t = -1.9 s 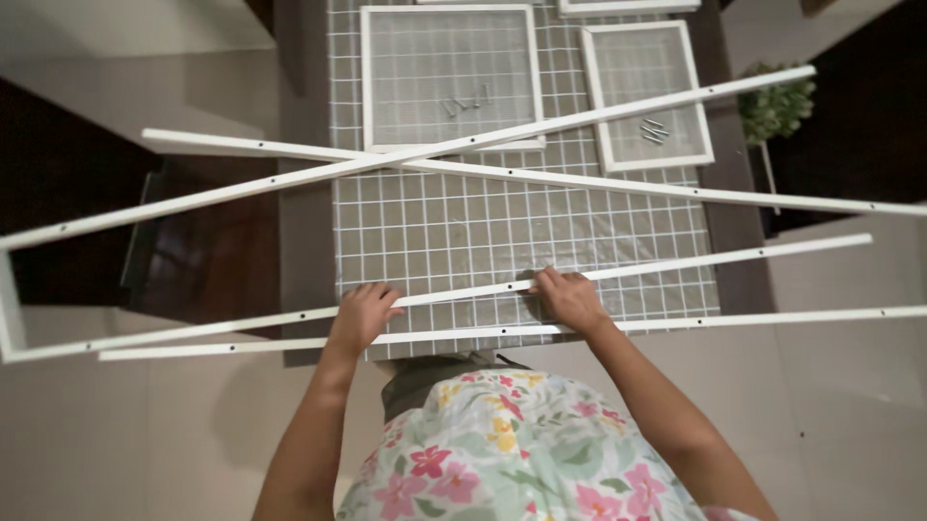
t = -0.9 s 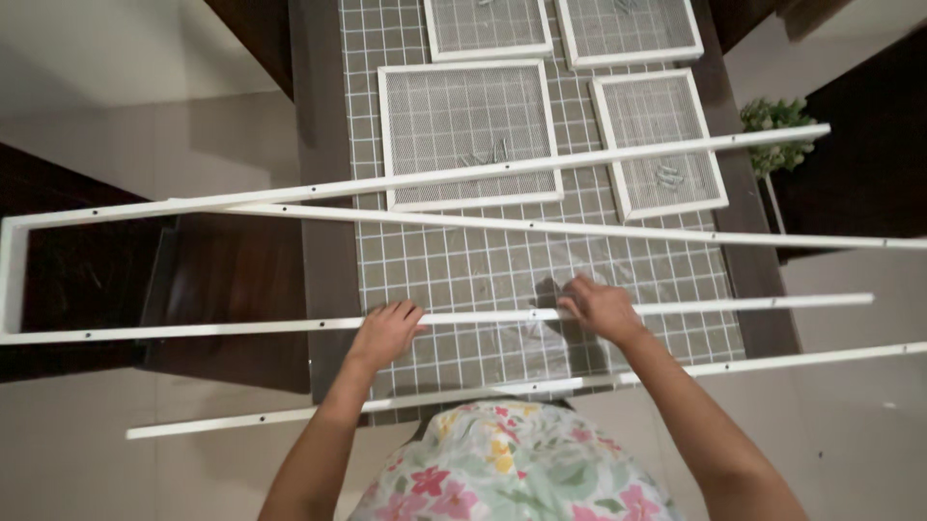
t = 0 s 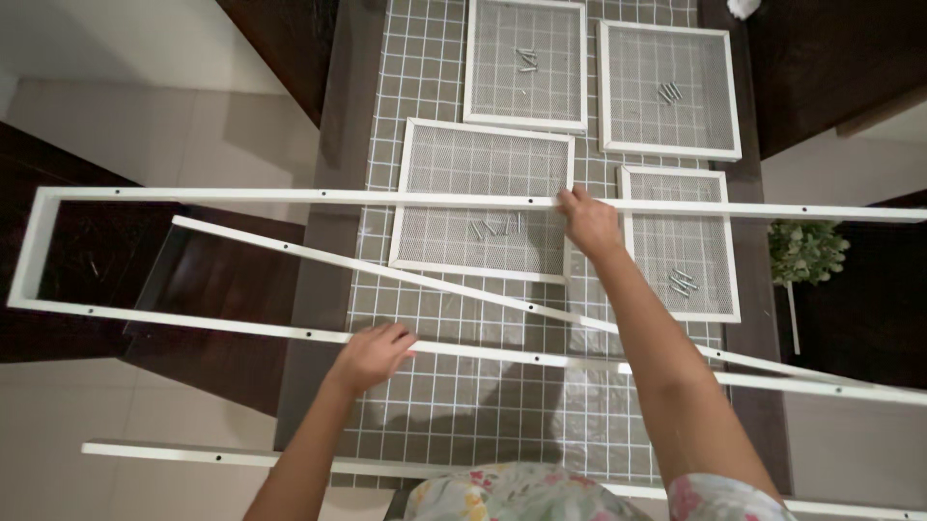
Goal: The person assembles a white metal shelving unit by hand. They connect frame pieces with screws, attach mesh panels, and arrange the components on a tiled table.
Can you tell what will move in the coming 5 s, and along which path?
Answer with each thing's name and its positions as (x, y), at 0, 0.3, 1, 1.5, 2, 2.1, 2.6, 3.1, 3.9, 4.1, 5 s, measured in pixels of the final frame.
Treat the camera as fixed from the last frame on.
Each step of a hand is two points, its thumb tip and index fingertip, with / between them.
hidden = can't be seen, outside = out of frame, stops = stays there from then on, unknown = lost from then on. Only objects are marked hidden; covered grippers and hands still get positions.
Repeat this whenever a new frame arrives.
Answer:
white U-shaped metal frame: (466, 350) (470, 302) (467, 279) (471, 262) (460, 249) stops
white U-shaped metal frame: (532, 307) (532, 307) (532, 307) (532, 307) (532, 307) (532, 307) (535, 302) (541, 316) (501, 332) (489, 325) (571, 320)
left hand: (413, 356)/(412, 340) (422, 307)/(421, 292) (428, 284)/(425, 270) (429, 271)/(430, 251) (454, 392)/(453, 375) (443, 436)/(441, 417) (434, 455)/(440, 438) (437, 460)/(444, 446) (366, 458)/(357, 430) (374, 468)/(367, 452) (376, 476)/(372, 459)
right hand: (561, 207)/(561, 200) (572, 165)/(577, 158) (566, 157)/(565, 146) (566, 155)/(572, 133) (581, 377)/(589, 367) (601, 402)/(614, 392) (602, 462)/(608, 445) (608, 472)/(613, 457) (528, 325)/(531, 303) (527, 308)/(529, 286) (533, 309)/(531, 301)

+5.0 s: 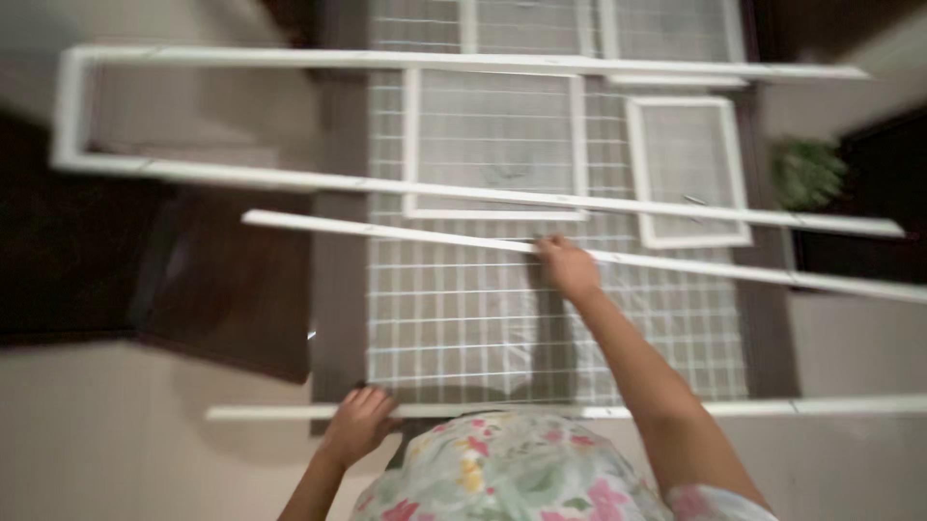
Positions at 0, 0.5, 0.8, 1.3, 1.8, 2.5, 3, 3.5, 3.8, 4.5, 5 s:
white U-shaped metal frame: (485, 194) (485, 194) (485, 194) (485, 194) (465, 248) (467, 246) stops
white U-shaped metal frame: (594, 256) (623, 248) (617, 261) (568, 317) stops
large white mesh tray: (495, 142) (495, 142) (495, 142) (495, 142) (495, 142) (495, 142) (480, 189) (479, 195) (480, 192) (494, 197) (494, 204)
left hand: (396, 422)/(391, 406) (404, 341)/(403, 318) (390, 281)/(380, 257) (399, 253)/(378, 244) (395, 257)/(373, 243) (397, 257)/(379, 252) (387, 228)/(389, 235) (406, 253)/(374, 236) (415, 245)/(372, 241) (437, 264)/(399, 263) (431, 271)/(397, 259)
right hand: (542, 255)/(540, 248) (533, 253)/(535, 233) (555, 269)/(556, 256) (583, 260)/(597, 246) (514, 262)/(524, 251) (518, 261)/(527, 252) stops

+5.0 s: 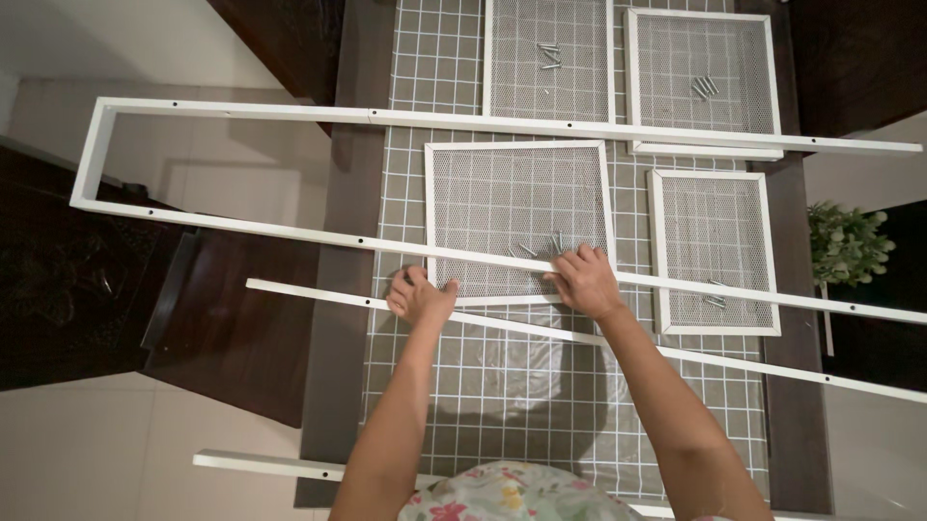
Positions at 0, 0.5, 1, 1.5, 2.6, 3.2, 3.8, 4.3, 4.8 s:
large white mesh tray: (520, 221) (521, 219) (531, 220) (528, 225) (482, 329) (468, 391) (475, 374) (550, 266) (580, 194)
left hand: (455, 285)/(422, 272) (455, 286)/(424, 265) (469, 266)/(427, 270) (454, 262)/(446, 275) (395, 354)/(387, 338) (374, 417)/(368, 397) (381, 400)/(379, 379) (447, 298)/(435, 284) (496, 228)/(478, 226)
right hand: (547, 275)/(557, 268) (545, 275)/(554, 266) (545, 274)/(553, 265) (543, 273)/(553, 266) (546, 272)/(556, 263) (543, 273)/(551, 263) (588, 324)/(595, 327) (644, 266)/(650, 264) (659, 194)/(661, 200)

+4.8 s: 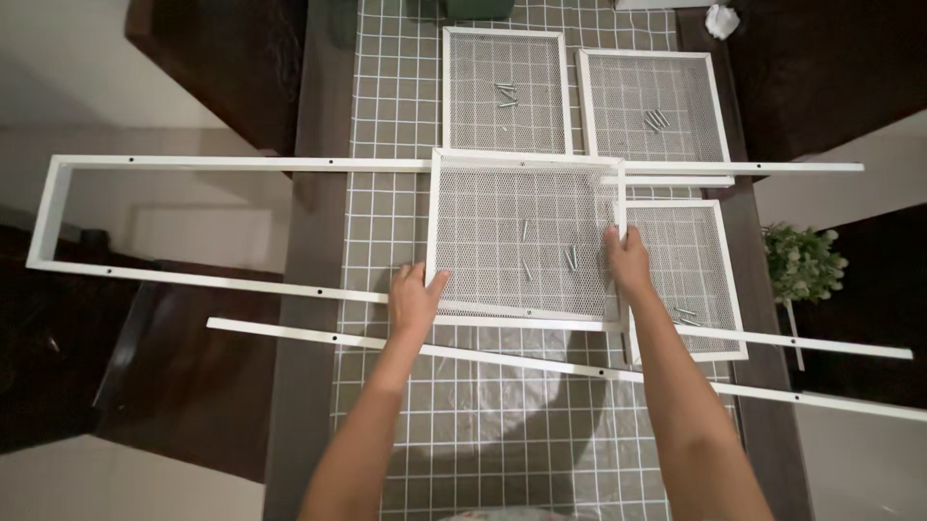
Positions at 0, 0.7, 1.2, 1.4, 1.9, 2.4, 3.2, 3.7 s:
large white mesh tray: (527, 237) (520, 229) (520, 229) (520, 229) (523, 227) (552, 225) (605, 253) (526, 250)
pair of silver screws: (571, 259) (561, 259) (552, 331) (557, 330) (555, 346) (555, 346) (555, 346) hidden
silver screw: (526, 271) (526, 271) (517, 263) (509, 274) (508, 337) (504, 336) hidden hidden
left hand: (447, 273)/(431, 271) (491, 279)/(501, 256) (510, 269)/(524, 259) (514, 280)/(515, 273) (508, 346)/(509, 339) (464, 283)/(434, 254) (473, 243)/(482, 236) (399, 266)/(411, 258)
right hand: (609, 231)/(615, 236) (548, 257)/(562, 252) (548, 341)/(549, 332) (551, 347)/(555, 332) (608, 258)/(611, 267) (653, 248)/(643, 244) (714, 281)/(707, 269) (654, 271)/(638, 253)

